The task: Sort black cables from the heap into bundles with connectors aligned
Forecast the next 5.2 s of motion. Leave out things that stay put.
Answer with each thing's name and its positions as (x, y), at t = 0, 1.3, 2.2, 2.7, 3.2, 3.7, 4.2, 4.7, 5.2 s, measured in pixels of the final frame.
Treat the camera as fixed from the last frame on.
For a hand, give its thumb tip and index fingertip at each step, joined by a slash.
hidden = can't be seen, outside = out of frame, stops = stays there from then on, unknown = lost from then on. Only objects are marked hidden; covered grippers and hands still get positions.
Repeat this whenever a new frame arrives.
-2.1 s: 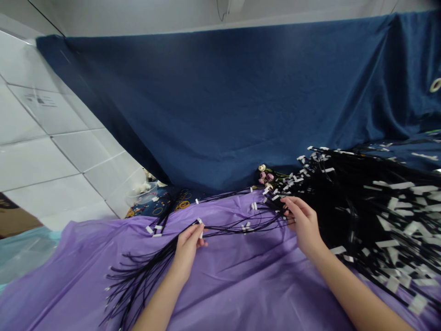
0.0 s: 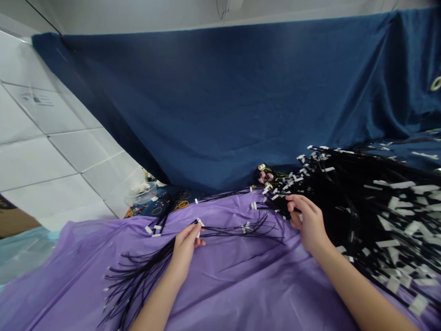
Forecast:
black cable bundle with white connectors: (241, 231) (239, 246) (253, 239) (257, 237) (258, 239) (257, 239) (259, 235) stops
left hand: (203, 222)/(205, 230) (222, 235)/(224, 245) (215, 242)/(223, 250) (218, 245)/(225, 244) (216, 244)/(224, 243) (219, 244)/(224, 245) (225, 247)/(225, 244) (227, 251)/(227, 243) (226, 245)/(226, 240)
right hand: (292, 198)/(288, 199) (256, 248)/(246, 231) (220, 251)/(206, 240) (221, 252)/(216, 231) (223, 257)/(211, 245) (224, 253)/(217, 231) (223, 253)/(220, 226) (223, 255)/(220, 228) (222, 256)/(217, 246)

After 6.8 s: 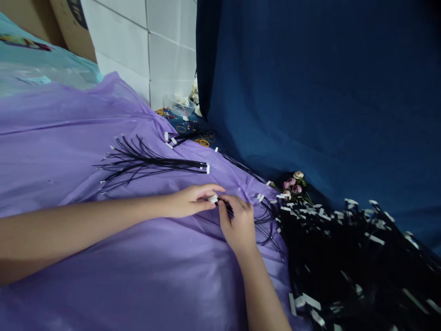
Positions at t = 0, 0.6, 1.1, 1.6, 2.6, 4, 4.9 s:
black cable bundle with white connectors: (258, 220) (261, 221) (266, 223) (229, 198) (242, 210) (240, 212) (239, 214)
left hand: (216, 206)/(226, 193) (214, 206)/(227, 195) (217, 200)/(225, 191) (216, 185)/(216, 180) (215, 186)/(213, 180) (219, 201)/(219, 194) (219, 200)/(220, 197)
right hand: (223, 203)/(219, 200) (227, 205)/(222, 205) (227, 201)/(227, 199) (243, 200)/(245, 193) (297, 208)/(303, 196) (234, 204)/(238, 204) (233, 207)/(235, 203)

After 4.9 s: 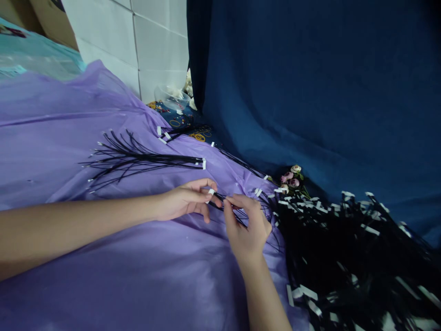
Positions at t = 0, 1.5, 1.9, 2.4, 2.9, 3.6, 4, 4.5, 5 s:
right hand: (229, 203)/(231, 199) (228, 204)/(225, 204) (230, 201)/(229, 194) (234, 203)/(241, 201) (227, 203)/(232, 193) (226, 204)/(227, 197) (227, 202)/(228, 194) (278, 200)/(280, 191) (287, 205)/(284, 192)

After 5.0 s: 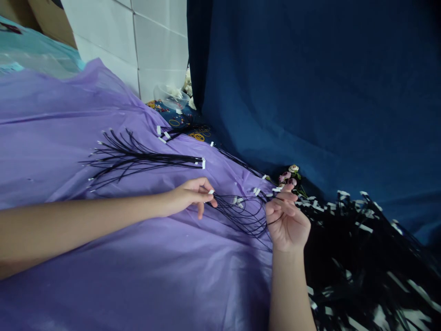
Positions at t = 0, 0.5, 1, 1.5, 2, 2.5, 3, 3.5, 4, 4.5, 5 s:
black cable bundle with white connectors: (241, 215) (241, 215) (241, 215) (229, 207) (232, 208) (227, 206) (226, 205) stops
right hand: (285, 204)/(282, 191) (297, 201)/(301, 188) (303, 194)/(308, 189) (232, 202)/(235, 198) (241, 201)/(242, 201) (232, 199)/(234, 201) (231, 200)/(233, 202) (230, 201)/(229, 201) (232, 204)/(224, 201) stops

